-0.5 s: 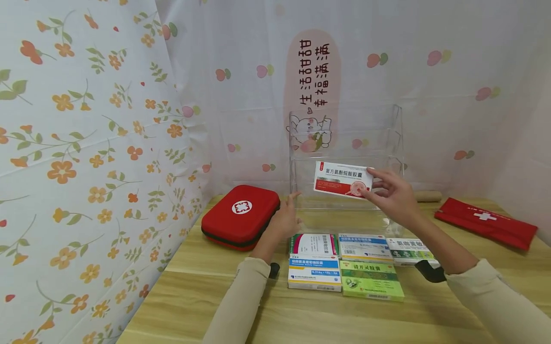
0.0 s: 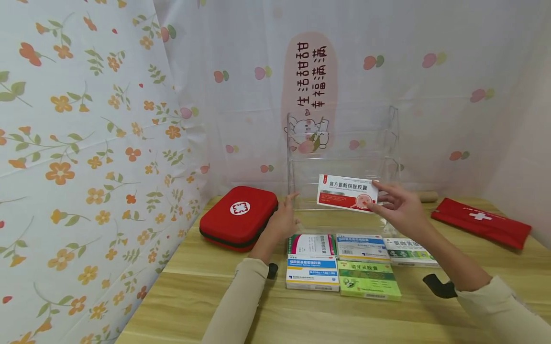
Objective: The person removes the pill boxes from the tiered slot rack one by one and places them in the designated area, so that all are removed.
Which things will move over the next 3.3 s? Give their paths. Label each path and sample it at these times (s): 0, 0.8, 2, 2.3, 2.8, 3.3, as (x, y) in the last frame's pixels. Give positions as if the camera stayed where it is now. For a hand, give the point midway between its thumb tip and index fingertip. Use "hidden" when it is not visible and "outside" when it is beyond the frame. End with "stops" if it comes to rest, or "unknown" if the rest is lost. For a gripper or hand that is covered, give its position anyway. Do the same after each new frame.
red and white pill box: (347, 194) (360, 212) (418, 250) (429, 262) (436, 276) (433, 283)
right hand: (374, 195) (389, 211) (455, 250) (463, 261) (471, 269) (462, 278)

